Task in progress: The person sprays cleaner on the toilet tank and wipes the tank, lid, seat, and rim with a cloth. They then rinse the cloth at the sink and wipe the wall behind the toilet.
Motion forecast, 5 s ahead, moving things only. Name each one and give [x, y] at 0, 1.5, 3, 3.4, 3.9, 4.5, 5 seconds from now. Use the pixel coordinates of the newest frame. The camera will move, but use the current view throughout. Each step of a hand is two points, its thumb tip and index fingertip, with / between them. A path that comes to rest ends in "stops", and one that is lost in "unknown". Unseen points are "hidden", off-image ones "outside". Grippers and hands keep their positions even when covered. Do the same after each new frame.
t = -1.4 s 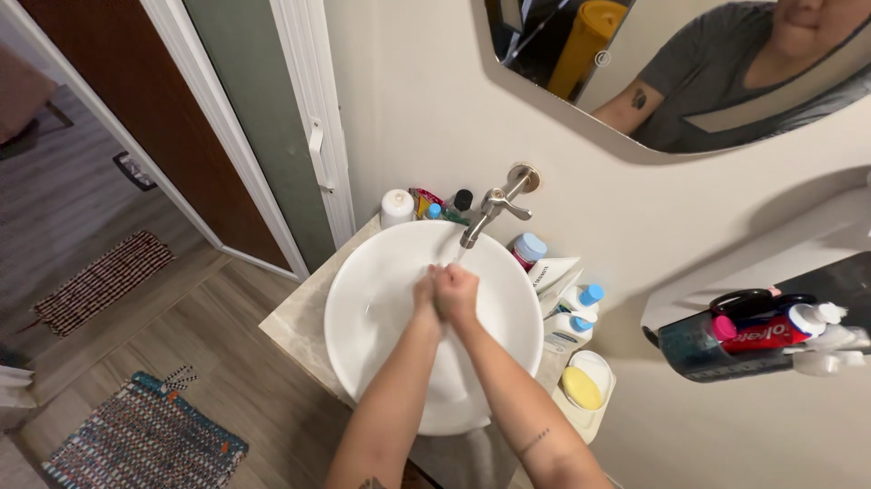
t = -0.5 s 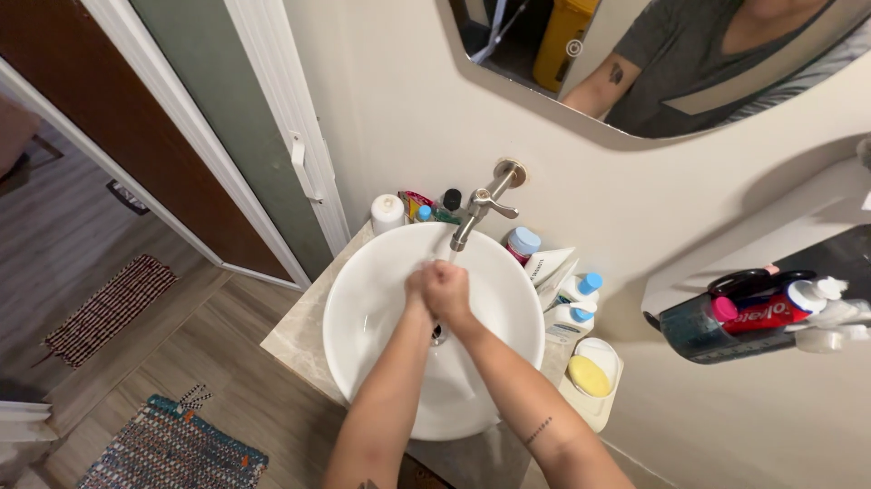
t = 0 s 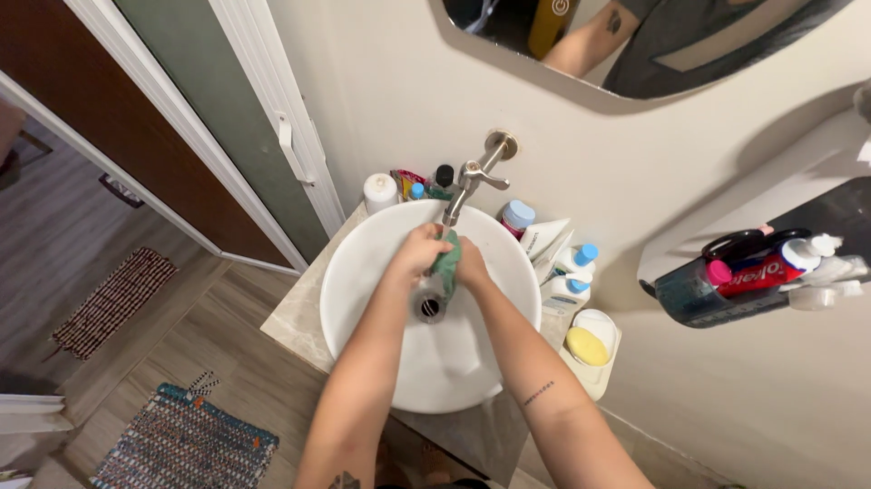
green-grey cleaning cloth: [445, 265] [434, 262] [433, 260] [436, 255] [441, 261] [439, 253] [438, 248]
left hand: [450, 244]/[450, 233] [428, 241]/[428, 228] [429, 234]/[427, 216] [450, 239]/[452, 227] [434, 247]/[430, 233] [399, 264]/[397, 252] [399, 271]/[401, 256]
right hand: [443, 251]/[449, 244] [449, 262]/[439, 244] [447, 266]/[448, 227] [429, 282]/[430, 259] [455, 236]/[428, 250] [433, 248]/[433, 225] [430, 217]/[436, 238]

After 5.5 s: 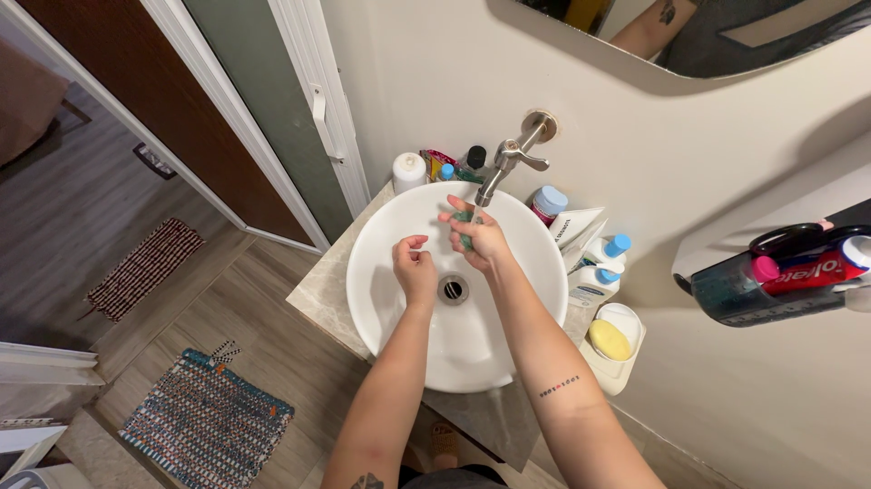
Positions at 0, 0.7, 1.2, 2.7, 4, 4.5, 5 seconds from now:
green-grey cleaning cloth: [464, 228] hidden hidden [557, 341] [514, 357] [537, 396] [570, 315]
left hand: [422, 255]/[425, 241] [423, 257]/[426, 242] [428, 259]/[434, 245] [537, 310]/[538, 311] [498, 346]/[505, 339] [477, 353]/[487, 345] [506, 361]/[514, 353]
right hand: [454, 222]/[450, 199] [452, 199]/[459, 227] [474, 232]/[491, 262] [623, 346]/[627, 323] [496, 364]/[519, 344] [567, 395]/[551, 373] [533, 332]/[544, 304]

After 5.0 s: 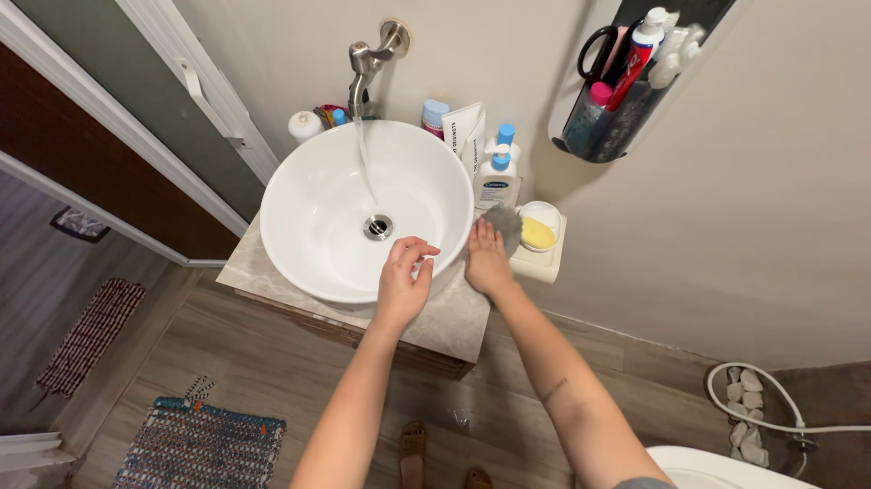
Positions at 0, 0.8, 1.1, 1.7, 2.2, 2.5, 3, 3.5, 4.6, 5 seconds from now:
green-grey cleaning cloth: [501, 228] [437, 321] [428, 322] [467, 396] [600, 306] [618, 239] [605, 203] [605, 192] [618, 192] [628, 184]
black-handled scissors: [602, 56] [602, 56] [602, 56] [602, 56] [602, 56] [602, 56] [629, 49] [614, 56] [621, 18] [536, 77]
left hand: [431, 262]/[436, 252] [394, 287]/[402, 278] [412, 288]/[420, 281] [494, 282]/[503, 274] [586, 194]/[544, 140] [578, 90]/[570, 61] [608, 58]/[594, 61] [586, 86]/[588, 52] [580, 25]/[590, 21] [508, 22]/[519, 32]
right hand: [473, 253]/[476, 226] [397, 354]/[401, 324] [411, 363]/[397, 343] [457, 363]/[450, 355] [595, 261]/[595, 251] [619, 168]/[632, 152] [625, 124]/[649, 114] [617, 102]/[665, 98] [628, 109]/[677, 81] [618, 103]/[670, 82]

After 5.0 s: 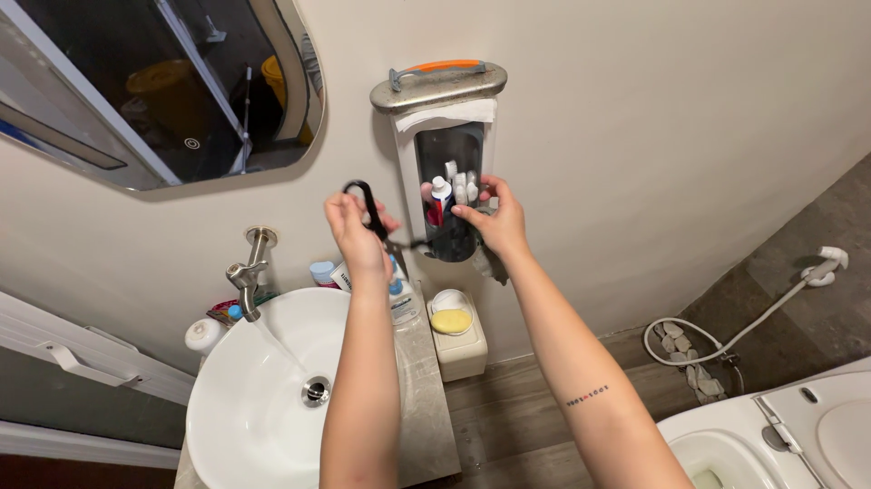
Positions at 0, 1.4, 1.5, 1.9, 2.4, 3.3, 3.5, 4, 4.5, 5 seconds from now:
green-grey cleaning cloth: [495, 262] [487, 317] [476, 302] [453, 306] [426, 317] [460, 342] [458, 340] [441, 341] [414, 344] [521, 401]
black-handled scissors: [382, 232] [395, 283] [396, 286] [386, 304] [292, 351] [357, 278] [362, 277] stops
dark translucent tilt-out toothbrush holder: [453, 225] [455, 194] stops
left hand: [343, 198]/[355, 200] [361, 233]/[376, 229] [372, 236]/[385, 238] [400, 286]/[396, 264] [310, 304]/[301, 296] [365, 276]/[356, 271] [360, 279]/[352, 275] [353, 276]/[351, 270] [380, 304]/[380, 292] [438, 345]/[443, 335]
right hand: [456, 210]/[484, 181] [448, 300]/[454, 296] [445, 275]/[450, 277] [412, 271]/[416, 264] [382, 290]/[382, 276] [430, 316]/[431, 305] [447, 324]/[439, 305] [438, 327]/[433, 315] [423, 341]/[413, 320] [427, 476]/[418, 457]

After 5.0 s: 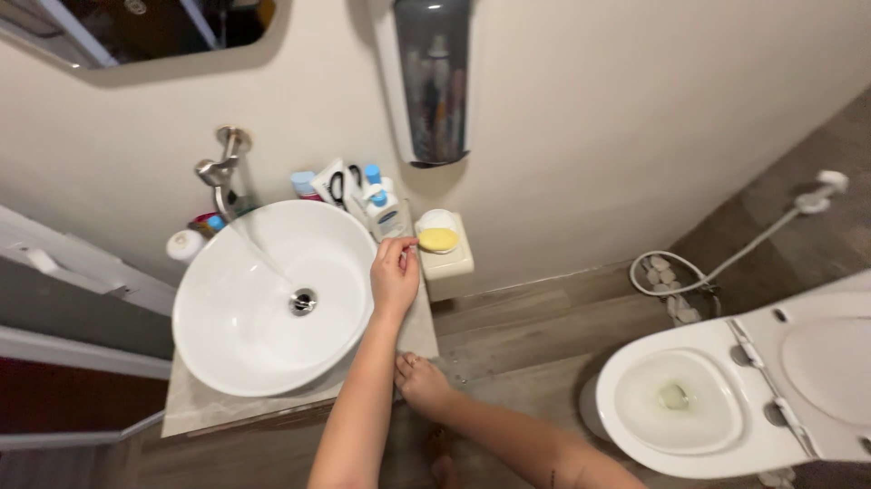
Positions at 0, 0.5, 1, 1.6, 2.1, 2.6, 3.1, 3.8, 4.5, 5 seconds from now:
green-grey cleaning cloth: [494, 310] [640, 375] outside outside [860, 418] [776, 422] [821, 432] outside outside outside
white toilet lid and seat: [830, 367] [830, 367] [830, 367] outside [761, 355] [747, 391] [830, 321] stops
left hand: [410, 252]/[415, 242] [631, 366]/[650, 333] outside outside [742, 367]/[740, 363] [676, 405]/[672, 393] [670, 404]/[677, 384] outside outside outside
right hand: [405, 378]/[397, 363] [633, 358]/[631, 348] outside outside outside [820, 430]/[807, 416] outside/[862, 420] outside outside outside

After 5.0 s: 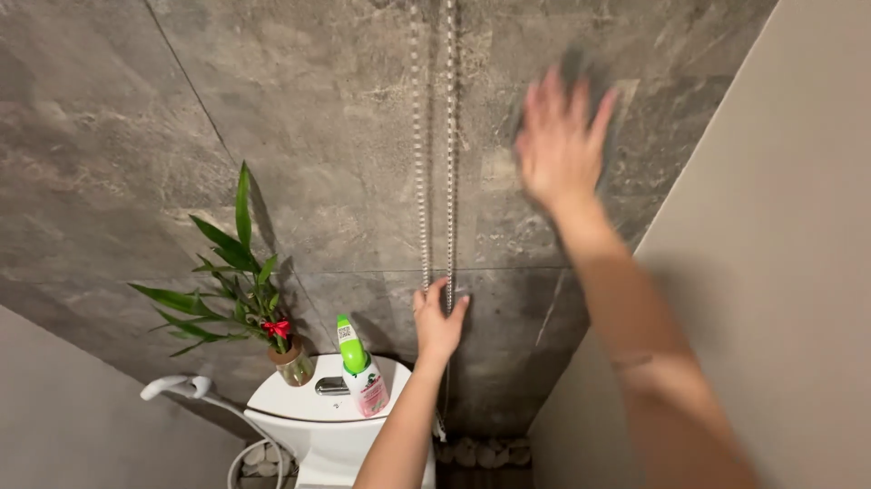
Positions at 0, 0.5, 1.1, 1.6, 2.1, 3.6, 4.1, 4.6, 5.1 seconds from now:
green-grey cleaning cloth: [574, 88] [506, 277] [498, 285] [452, 296] [587, 205] [505, 76] [678, 100] [459, 184] [617, 22]
beaded blind pull chain: [435, 170] [410, 201] [418, 196] [406, 201] [414, 195] [388, 140] [384, 115] [365, 98] [396, 108]
left hand: [463, 300]/[448, 283] [421, 324]/[417, 317] [409, 344]/[405, 315] [410, 336]/[402, 309] [407, 330]/[394, 303] [399, 316]/[394, 289] [408, 298]/[408, 269] [399, 291]/[406, 260] [429, 292]/[434, 264]
right hand: [521, 135]/[534, 83] [473, 300]/[445, 288] [464, 299]/[438, 285] [438, 318]/[419, 303] [542, 209]/[569, 187] [438, 118]/[469, 78] [578, 101]/[652, 69] [421, 225]/[418, 189] outside

